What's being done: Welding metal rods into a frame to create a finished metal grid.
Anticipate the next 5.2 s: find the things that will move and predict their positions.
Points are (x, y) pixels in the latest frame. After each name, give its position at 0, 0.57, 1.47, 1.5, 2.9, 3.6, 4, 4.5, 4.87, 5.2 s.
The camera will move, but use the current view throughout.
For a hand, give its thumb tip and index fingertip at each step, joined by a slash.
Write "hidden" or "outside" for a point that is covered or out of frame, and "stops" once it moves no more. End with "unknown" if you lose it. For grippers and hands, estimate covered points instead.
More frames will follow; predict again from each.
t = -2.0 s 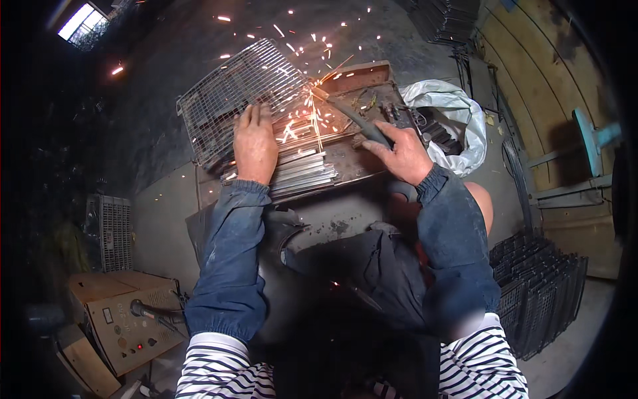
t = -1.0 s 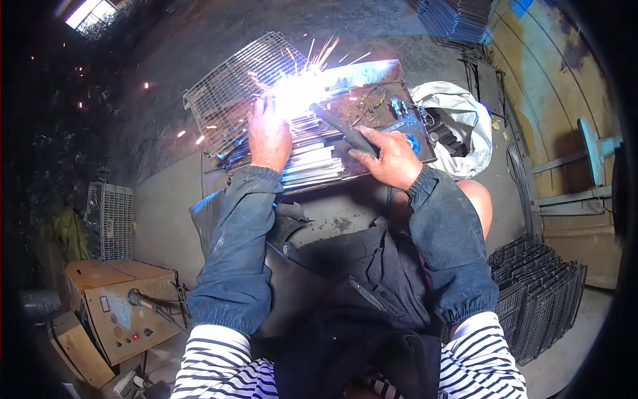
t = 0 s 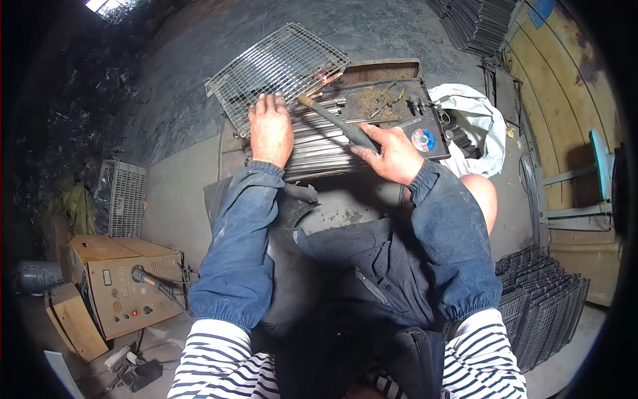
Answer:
welding torch: (344, 127) (344, 127) (344, 127) (344, 127) (320, 143) stops
left hand: (280, 115)/(275, 94) (280, 120)/(278, 95) (283, 115)/(278, 95) (283, 115)/(279, 95) (259, 131)/(254, 113) (261, 131)/(256, 115) (259, 130)/(252, 114) (266, 139)/(259, 124) (260, 129)/(255, 112) (261, 137)/(256, 120)
right hand: (358, 150)/(358, 126) (352, 149)/(355, 130) (355, 149)/(358, 131) (355, 149)/(358, 132) (337, 166)/(333, 142) stops

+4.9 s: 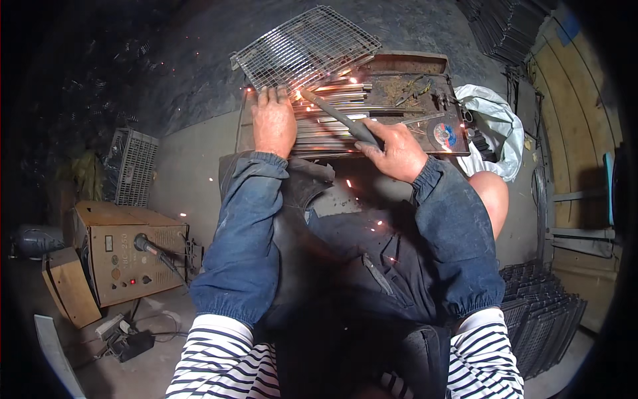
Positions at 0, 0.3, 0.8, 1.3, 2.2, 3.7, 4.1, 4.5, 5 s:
wire mesh cage: (305, 52) (305, 52) (300, 50) (320, 47) (309, 58) (312, 51) (321, 44) stops
welding torch: (347, 122) (347, 124) (356, 113) (434, 94) (406, 107) (408, 102) (421, 100) (406, 95) (406, 95)
left hand: (284, 104)/(280, 88) (284, 113)/(280, 96) (288, 107)/(280, 92) (334, 89)/(321, 69) (286, 63)/(269, 65) (303, 65)/(281, 74) (345, 79)/(347, 62) (345, 78)/(347, 59) (347, 79)/(350, 68)
right hand: (361, 147)/(362, 125) (360, 147)/(360, 127) (367, 137)/(369, 115) (442, 133)/(449, 111) (416, 132)/(421, 117) (419, 133)/(421, 111) (430, 138)/(437, 114) (412, 120)/(420, 103) (410, 117)/(414, 103)

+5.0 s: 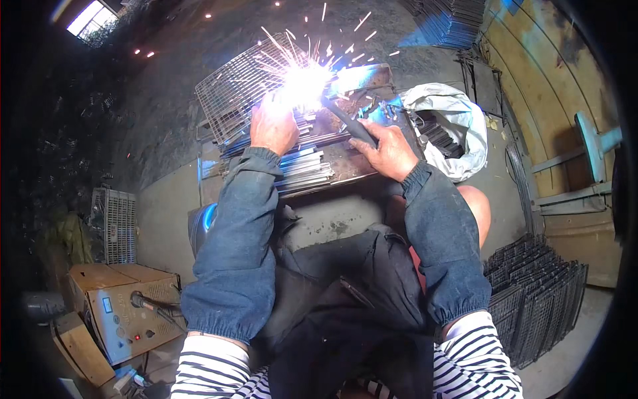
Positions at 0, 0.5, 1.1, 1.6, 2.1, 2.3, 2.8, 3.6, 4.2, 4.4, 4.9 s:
welding torch: (347, 120) (337, 121) (330, 119) (329, 121) (315, 137) (314, 139) (314, 141) (313, 140) (347, 131) (344, 134) (341, 136)
left hand: (288, 115)/(290, 103) (267, 120)/(264, 102) (269, 119)/(263, 101) (270, 125)/(268, 117) (255, 131)/(249, 114) (256, 131)/(249, 113) (258, 134)/(253, 118) (256, 133)/(250, 118) (275, 136)/(265, 105) (276, 136)/(266, 105) (274, 136)/(266, 112)
right hand: (354, 142)/(357, 125) (349, 147)/(356, 125) (339, 141)/(346, 125) (337, 140)/(342, 128) (331, 158)/(330, 138) (327, 158)/(328, 138) (325, 159)/(326, 145) (325, 159)/(327, 141) (359, 157)/(367, 135) (356, 160)/(362, 133) (354, 159)/(357, 137)

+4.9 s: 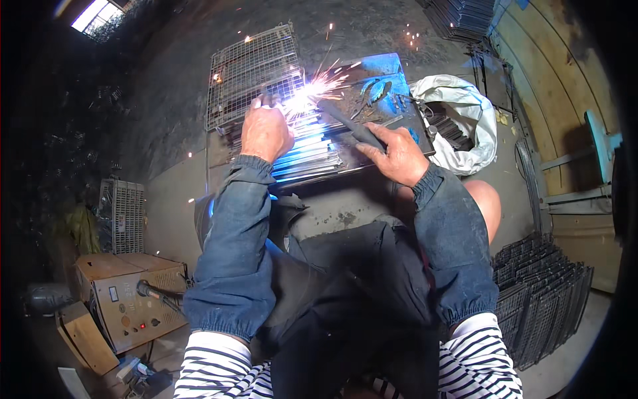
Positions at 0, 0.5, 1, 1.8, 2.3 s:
welding torch: (350, 125) (367, 114) (370, 108) (360, 120) (375, 123)
left hand: (283, 125)/(275, 101) (292, 117)/(285, 91) (296, 114)/(288, 86) (217, 102)/(202, 103) (223, 102)/(206, 105)
right hand: (363, 148)/(366, 126) (378, 140)/(383, 118) (380, 134)/(388, 114) (367, 137)/(370, 112) (390, 140)/(391, 119)

